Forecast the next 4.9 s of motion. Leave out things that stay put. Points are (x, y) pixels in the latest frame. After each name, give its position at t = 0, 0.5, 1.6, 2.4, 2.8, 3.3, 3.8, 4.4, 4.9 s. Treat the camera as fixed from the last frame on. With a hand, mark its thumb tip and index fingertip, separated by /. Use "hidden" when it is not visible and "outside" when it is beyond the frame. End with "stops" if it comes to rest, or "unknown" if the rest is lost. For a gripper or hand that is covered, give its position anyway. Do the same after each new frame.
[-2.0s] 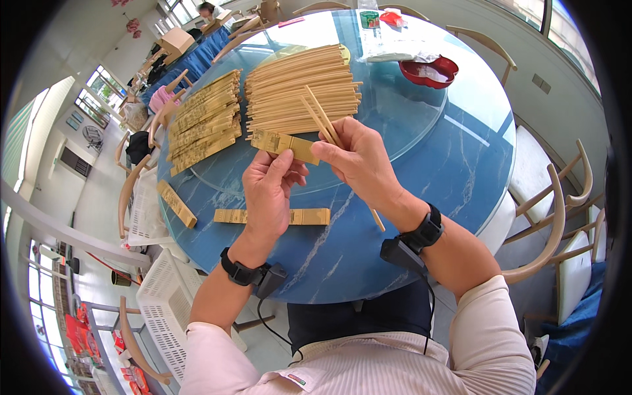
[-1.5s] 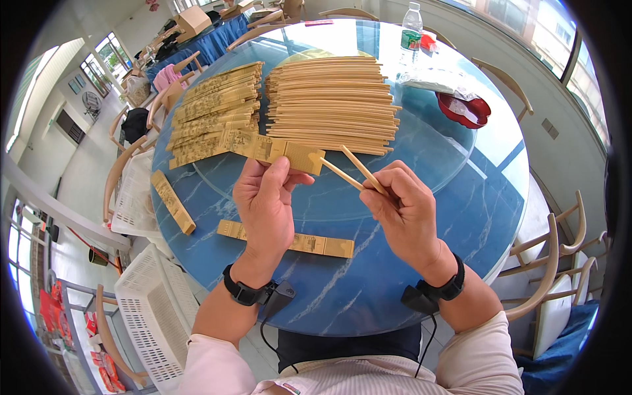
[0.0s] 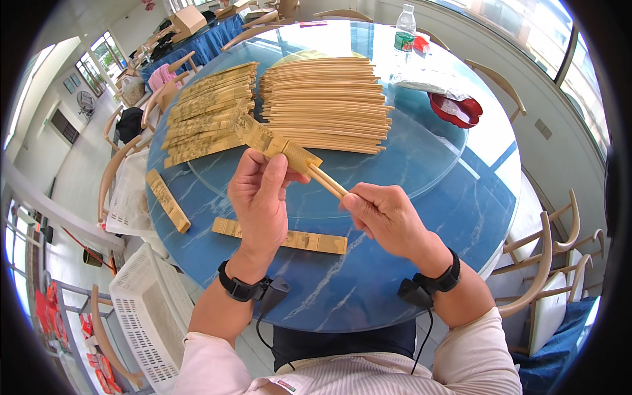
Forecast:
gold paper chopstick sleeve: (276, 145) (289, 135) (226, 166) (247, 171) (261, 174) (265, 161) (285, 126) (282, 150) (280, 163)
pair of wooden chopsticks: (334, 187) hidden (300, 198) (302, 201) (318, 212) hidden hidden hidden hidden
left hand: (276, 156)/(285, 154) (338, 187)/(340, 185) (200, 136)/(213, 144) (214, 138)/(232, 147) (246, 144)/(268, 159) (275, 145)/(302, 161) (346, 180)/(339, 169) (283, 140)/(283, 146) (298, 171)/(297, 169)
right hand: (346, 197)/(347, 212) (336, 202)/(344, 185) (337, 217)/(329, 222) (334, 211)/(326, 210) (325, 214)/(323, 222) (336, 208)/(332, 214) (347, 189)/(347, 196) (348, 194)/(351, 198) (343, 192)/(346, 196)

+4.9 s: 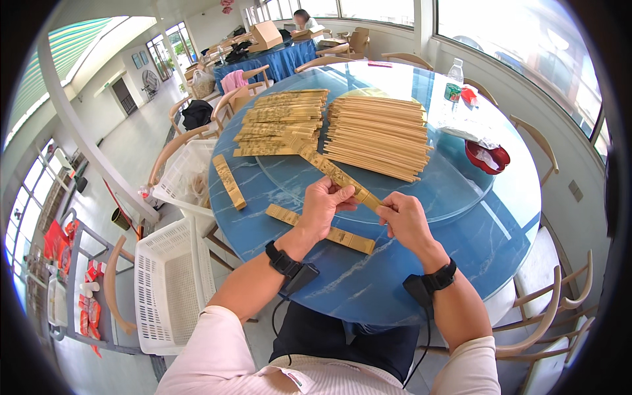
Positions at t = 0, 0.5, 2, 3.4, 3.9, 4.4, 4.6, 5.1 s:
gold paper chopstick sleeve: (334, 173) (263, 68) (288, 97) hidden hidden hidden hidden hidden
left hand: (347, 182)/(346, 181) (276, 67)/(279, 73) (276, 105)/(280, 101) (259, 148)/(272, 133) (359, 164)/(366, 139) (377, 140)/(372, 119) (376, 145)/(369, 125) (370, 190)/(370, 149)
right hand: (379, 206)/(380, 211) (374, 207)/(379, 204) (372, 213)/(378, 213) (369, 214)/(373, 211) (369, 214)/(378, 215) (366, 216)/(373, 218) (367, 216)/(372, 216) (377, 212)/(385, 215)

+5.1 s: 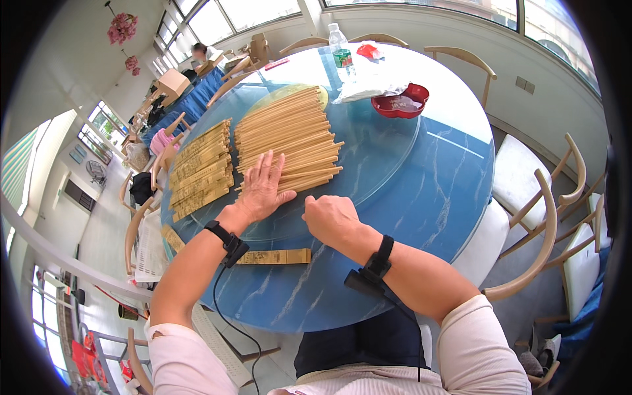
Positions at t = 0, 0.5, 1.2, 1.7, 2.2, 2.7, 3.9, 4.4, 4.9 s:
pile of wooden chopsticks: (287, 140) (288, 139) (275, 148) (275, 148) (282, 146) (283, 145) (292, 157) (291, 160) (288, 152)
pair of wooden chopsticks: hidden hidden (278, 219) (278, 219) (281, 197) (290, 188) hidden hidden hidden
left hand: (296, 195)/(280, 156) (316, 177)/(300, 140) (260, 196)/(238, 175) (259, 191)/(240, 168) (259, 201)/(233, 180) (271, 193)/(242, 174) (292, 97)/(287, 100) (290, 102)/(283, 101) (293, 112)/(280, 106)
right hand: (307, 215)/(316, 214) (312, 223)/(313, 224) (313, 204)/(322, 160) (310, 185)/(308, 163) (317, 199)/(315, 195) (302, 223)/(302, 202) (311, 232)/(305, 205) (306, 236)/(303, 207) (302, 235)/(300, 202)

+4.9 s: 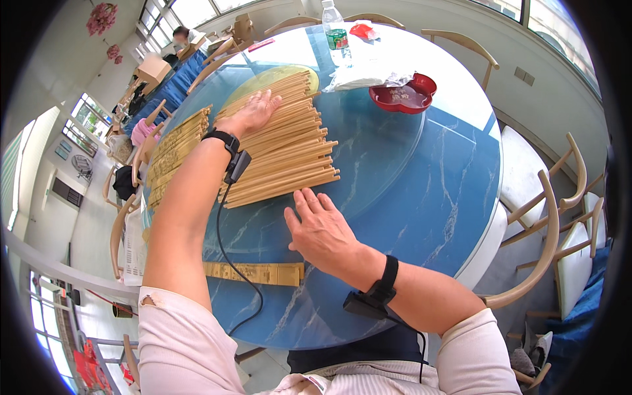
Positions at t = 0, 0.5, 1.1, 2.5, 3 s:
pile of wooden chopsticks: (276, 143) (276, 139) (267, 152) stops
left hand: (281, 99)/(266, 91) (292, 132)/(278, 110) (238, 197)/(225, 169) (237, 225)/(234, 221) (236, 225)/(234, 217)
right hand: (295, 242)/(292, 206) (297, 236)/(298, 205) (298, 238)/(297, 206) (314, 211)/(307, 200) (320, 208)/(309, 204)

